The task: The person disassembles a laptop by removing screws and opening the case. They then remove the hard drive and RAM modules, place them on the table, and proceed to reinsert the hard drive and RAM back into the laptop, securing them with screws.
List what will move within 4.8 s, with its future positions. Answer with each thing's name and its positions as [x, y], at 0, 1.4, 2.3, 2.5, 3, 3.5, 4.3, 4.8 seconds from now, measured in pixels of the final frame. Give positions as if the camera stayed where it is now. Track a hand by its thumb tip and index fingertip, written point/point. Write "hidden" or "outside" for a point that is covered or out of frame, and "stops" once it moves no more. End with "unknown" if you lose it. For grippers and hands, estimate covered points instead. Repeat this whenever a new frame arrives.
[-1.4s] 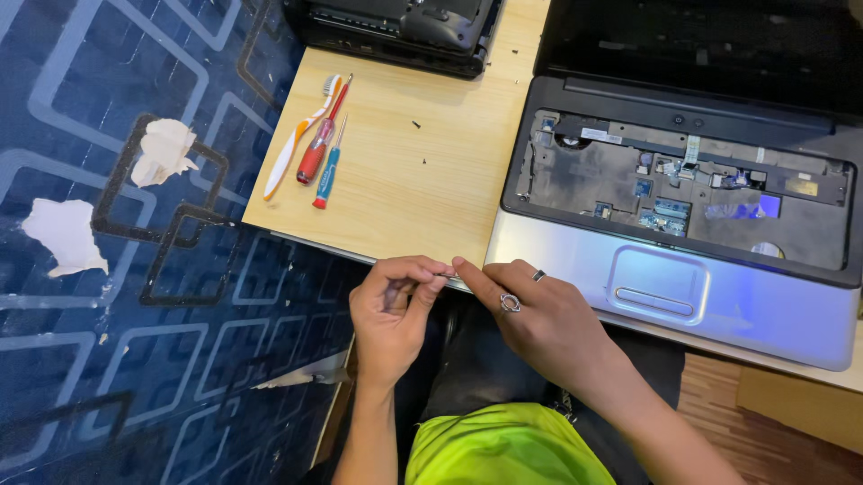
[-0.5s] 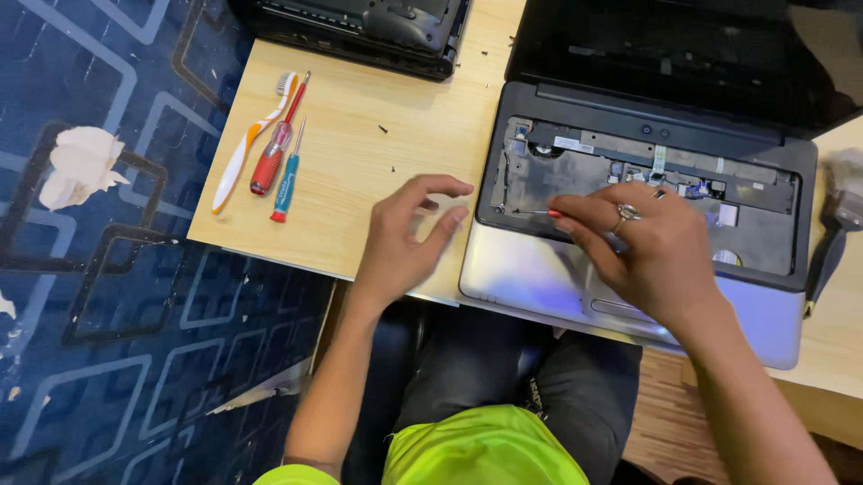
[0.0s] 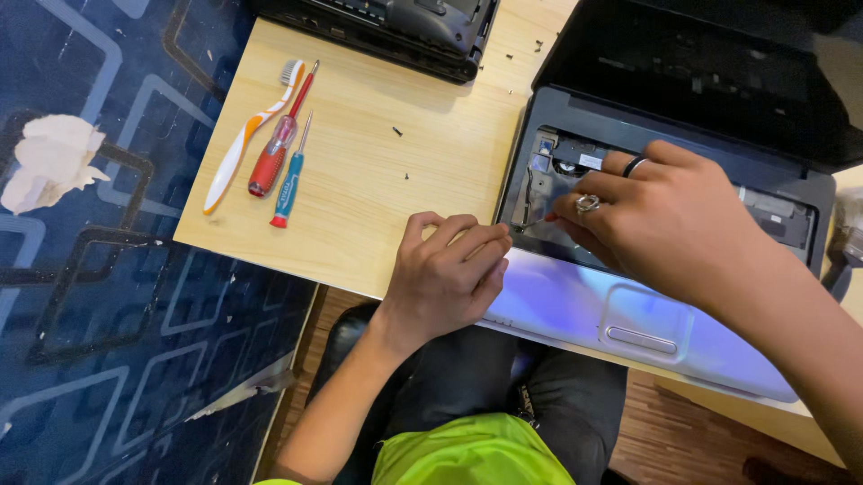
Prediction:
left hand: [502, 262]/[504, 256] [492, 263]/[508, 248] [497, 267]/[508, 249] [495, 263]/[510, 248] [494, 264]/[513, 248] stops
right hand: [555, 221]/[578, 222] [560, 229]/[560, 255] [553, 221]/[567, 226] [543, 228]/[554, 231] [553, 211]/[563, 226] [549, 223]/[565, 235] [542, 224]/[549, 226] [562, 237]/[572, 234]

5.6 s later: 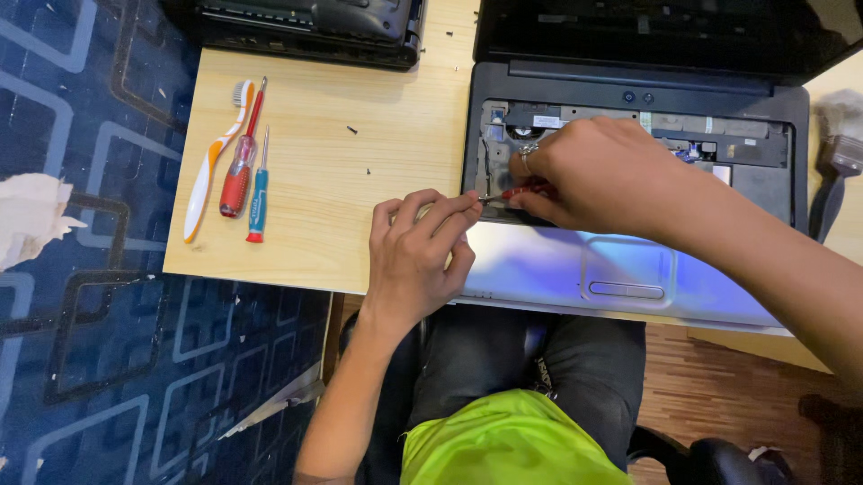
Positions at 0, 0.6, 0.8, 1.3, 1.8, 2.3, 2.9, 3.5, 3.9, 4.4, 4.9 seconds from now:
small red precision screwdriver: [519, 193] [506, 189] [501, 187] hidden hidden hidden hidden hidden hidden hidden outside
left hand: [458, 241]/[482, 221] [455, 244]/[478, 217] [453, 245]/[478, 218] [447, 244]/[473, 214] [451, 244]/[472, 229] [451, 241]/[470, 233] [447, 244]/[467, 238] [451, 247]/[468, 244] [454, 244]/[472, 236] [459, 244]/[478, 226] [461, 247]/[485, 223]
right hand: [529, 208]/[542, 198] [504, 176]/[521, 197] [503, 208]/[523, 175] [521, 198]/[509, 215] [482, 194]/[501, 205] [487, 182]/[499, 206] [474, 190]/[485, 213] [482, 194]/[488, 218] [479, 190]/[495, 215] [472, 200]/[475, 181] outside

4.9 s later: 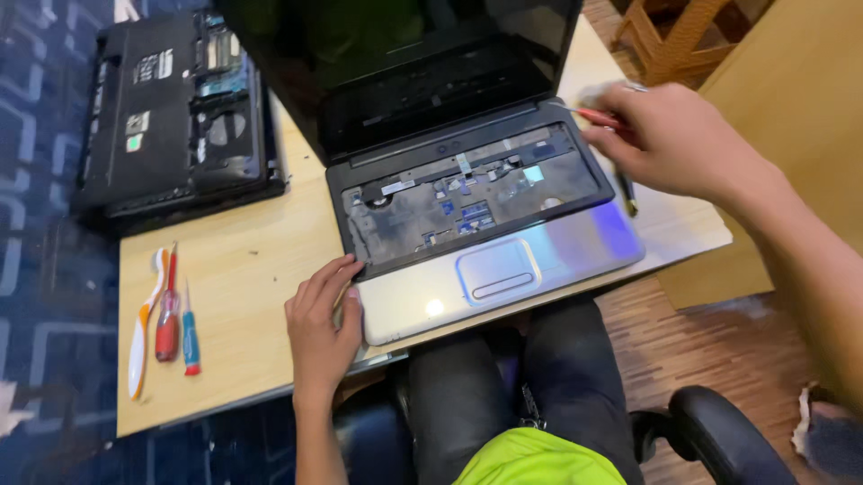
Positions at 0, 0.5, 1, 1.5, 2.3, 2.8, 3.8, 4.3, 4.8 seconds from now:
small red precision screwdriver: [597, 119] [636, 185] [631, 203] [630, 204] [629, 210] [627, 214] [602, 137] [568, 125] [511, 162]
left hand: [352, 301]/[365, 275] [347, 227]/[327, 208] [344, 195]/[329, 202] [340, 190]/[330, 193] [348, 198]/[331, 210] [342, 229]/[332, 220] [366, 213]/[339, 205] [364, 208]/[334, 205] [477, 180]/[449, 149]
right hand: [591, 140]/[622, 144] [623, 209]/[627, 190] [625, 226]/[626, 206] [626, 224]/[627, 209] [627, 232]/[628, 217] [616, 240]/[624, 209] [616, 148]/[595, 121] [588, 130]/[579, 127] [532, 160]/[500, 140]

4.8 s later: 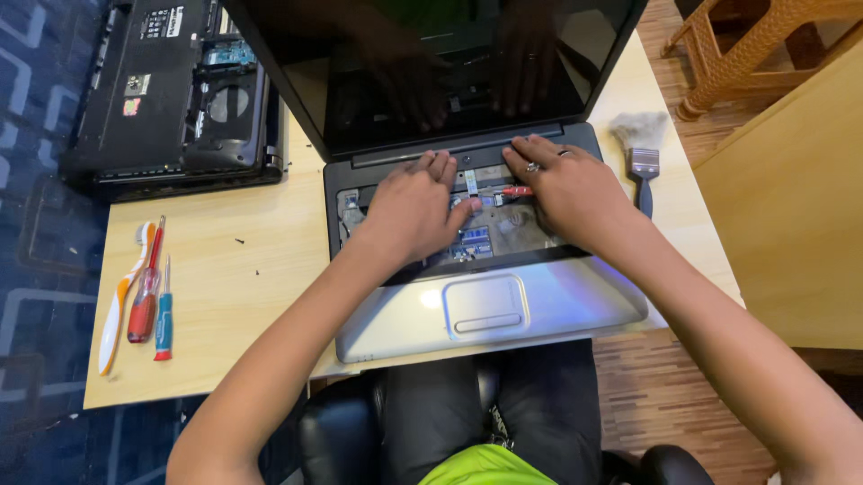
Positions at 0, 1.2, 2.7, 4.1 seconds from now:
small red precision screwdriver: [516, 191] [534, 210] [483, 241] [264, 214]
left hand: [476, 209]/[452, 168] [315, 272]/[293, 251] [187, 339]/[159, 337] [185, 343]/[160, 337]
right hand: [538, 194]/[509, 166] [557, 227]/[522, 179] [494, 255]/[476, 205] [285, 237]/[293, 220]

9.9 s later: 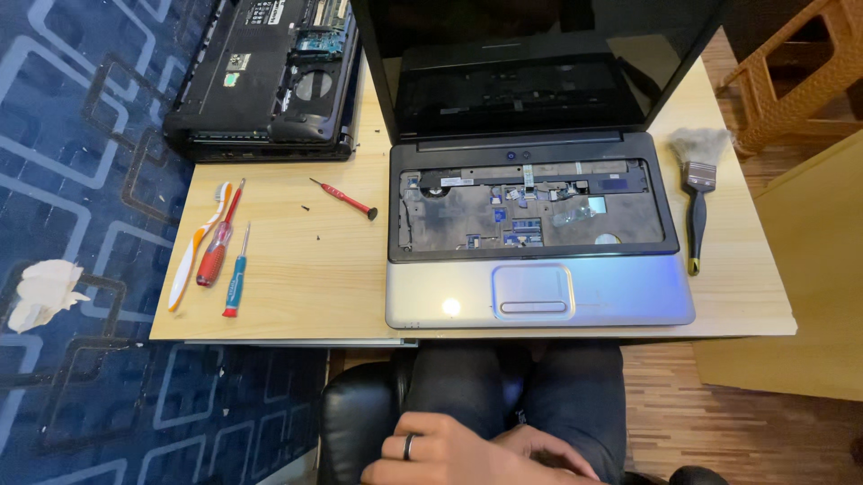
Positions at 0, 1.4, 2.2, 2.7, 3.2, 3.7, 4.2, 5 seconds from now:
left hand: outside [505, 370]/[507, 352] [457, 364]/[450, 350] [411, 377]/[426, 350] [315, 370]/[333, 381] [489, 334]/[590, 338] [502, 420]/[520, 392] [463, 422]/[534, 449]
right hand: outside [707, 309]/[704, 297] [708, 303]/[706, 295] [742, 269]/[738, 257] [746, 251]/[752, 235] [341, 306]/[341, 269] [287, 410]/[271, 330] [461, 308]/[450, 292]

